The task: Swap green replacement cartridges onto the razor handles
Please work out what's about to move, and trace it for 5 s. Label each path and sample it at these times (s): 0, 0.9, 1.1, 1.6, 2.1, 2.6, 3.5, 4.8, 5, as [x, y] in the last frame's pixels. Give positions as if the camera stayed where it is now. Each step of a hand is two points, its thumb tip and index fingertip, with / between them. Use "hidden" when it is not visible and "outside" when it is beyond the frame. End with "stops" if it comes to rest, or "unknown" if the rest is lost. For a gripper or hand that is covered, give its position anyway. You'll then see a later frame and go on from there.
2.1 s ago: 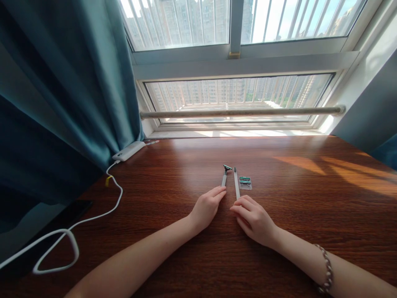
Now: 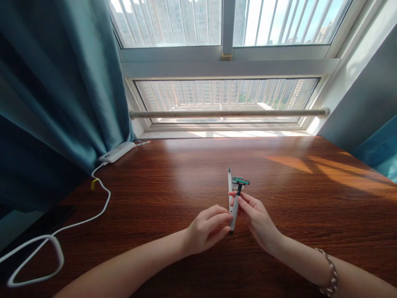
gray and black razor handle: [235, 208] [225, 211] [224, 213] [218, 220] [219, 219] [220, 219] [220, 220] [209, 204] [208, 204]
green razor cartridge: [242, 181] [238, 196] [237, 197] [233, 202] [233, 204] [232, 205] [233, 208] [232, 195] [235, 192]
left hand: [226, 231]/[234, 220] [228, 224]/[229, 221] [230, 224]/[229, 220] [223, 203]/[230, 226] [225, 206]/[226, 227] [225, 208]/[223, 227] [226, 207]/[221, 227] [221, 200]/[219, 203] [219, 198]/[215, 203]
right hand: [239, 198]/[230, 195] [240, 203]/[234, 189] [239, 206]/[233, 191] [238, 212]/[231, 192] [239, 216]/[232, 194] [238, 217]/[231, 195] [242, 218]/[232, 200] [236, 201]/[233, 192] [234, 198]/[237, 188]

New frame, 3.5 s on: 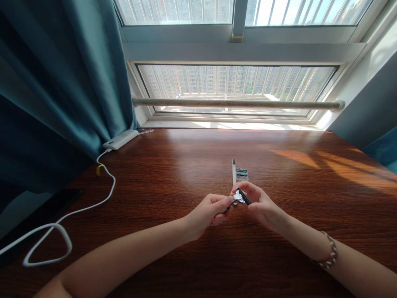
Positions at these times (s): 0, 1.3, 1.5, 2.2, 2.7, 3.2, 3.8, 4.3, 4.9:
gray and black razor handle: [227, 209] [215, 193] [214, 193] [215, 195] [216, 195] [219, 192] [220, 191] [226, 202] [222, 197]
green razor cartridge: [244, 197] [241, 184] [242, 182] [243, 192] [245, 189] stops
white toothbrush: [234, 180] [234, 180] [234, 180] [234, 180] [233, 180] [230, 183] [270, 184] [257, 194] [258, 190]
left hand: [232, 196]/[226, 216] [227, 190]/[224, 193] [225, 188]/[221, 193] [223, 185]/[222, 194] [224, 188]/[222, 196] [226, 191]/[225, 196] [226, 193]/[228, 194] [228, 207]/[235, 202] [226, 201]/[231, 199]
right hand: [249, 208]/[239, 190] [242, 192]/[239, 183] [239, 188]/[242, 180] [245, 197]/[243, 186] [233, 203]/[232, 194] [242, 193]/[236, 186] [276, 197]/[271, 196] [275, 205]/[265, 191] [275, 202]/[266, 190]

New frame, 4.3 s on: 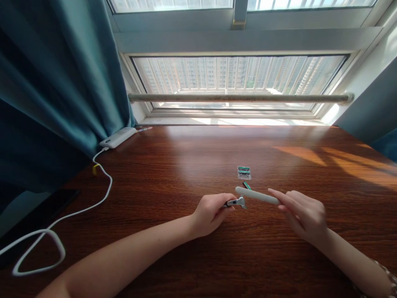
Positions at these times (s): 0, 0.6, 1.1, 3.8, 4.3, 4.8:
gray and black razor handle: [228, 204] [224, 199] [223, 197] [223, 197] [223, 198] [221, 193]
white toothbrush: [263, 197] [264, 193] [265, 195] hidden hidden [387, 167]
left hand: [231, 210]/[238, 204] [228, 203]/[233, 200] [227, 201]/[233, 198] [229, 200]/[228, 204] [229, 201]/[229, 205] [227, 197]/[228, 200]

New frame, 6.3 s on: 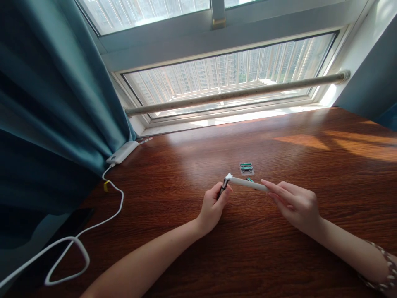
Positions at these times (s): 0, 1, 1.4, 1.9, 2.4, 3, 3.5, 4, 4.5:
gray and black razor handle: [222, 189] [227, 193] [228, 191] [227, 192] stops
white toothbrush: [254, 185] [258, 176] [259, 176] [258, 177] [252, 182] [253, 183] [254, 181] [251, 186] [252, 185]

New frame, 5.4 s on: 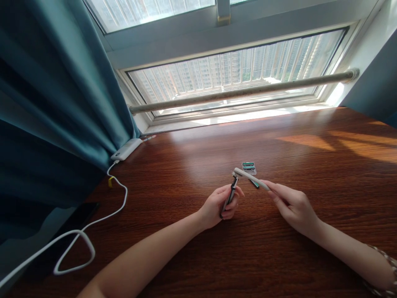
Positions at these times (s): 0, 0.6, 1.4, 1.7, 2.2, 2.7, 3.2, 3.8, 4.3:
gray and black razor handle: [230, 195] [234, 200] [235, 202] [235, 202] [235, 201] [234, 199] [227, 189] stops
white toothbrush: [256, 180] [259, 191] [262, 190] [261, 190] [262, 188] [261, 184] [260, 180] [256, 184] [257, 185]
left hand: [232, 188]/[242, 196] [234, 198]/[246, 204] [234, 201]/[246, 209] [234, 201]/[246, 209] [234, 202]/[246, 209] [233, 199]/[245, 206] [231, 189]/[233, 189] [232, 190]/[233, 189] [229, 189]/[232, 189]
right hand: [272, 195]/[262, 181] [276, 200]/[263, 186] [279, 202]/[267, 187] [279, 201]/[267, 187] [278, 199]/[268, 186] [276, 196]/[267, 183] [275, 193]/[267, 180] [274, 197]/[264, 183] [274, 198]/[264, 184]

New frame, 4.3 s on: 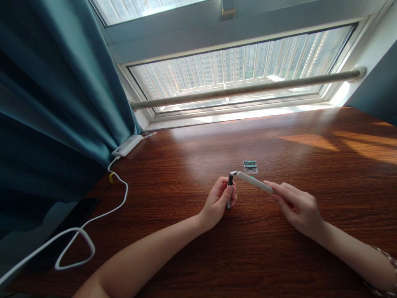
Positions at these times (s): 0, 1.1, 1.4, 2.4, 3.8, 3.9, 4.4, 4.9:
gray and black razor handle: [230, 190] [230, 191] [231, 193] [232, 196] [224, 180] [222, 175] [227, 183] [227, 181]
left hand: [230, 187]/[234, 187] [230, 188]/[234, 189] [230, 188]/[235, 190] [232, 188]/[234, 192] [229, 184]/[226, 180] [224, 180]/[226, 175] [230, 186]/[234, 176] [232, 185]/[233, 176]

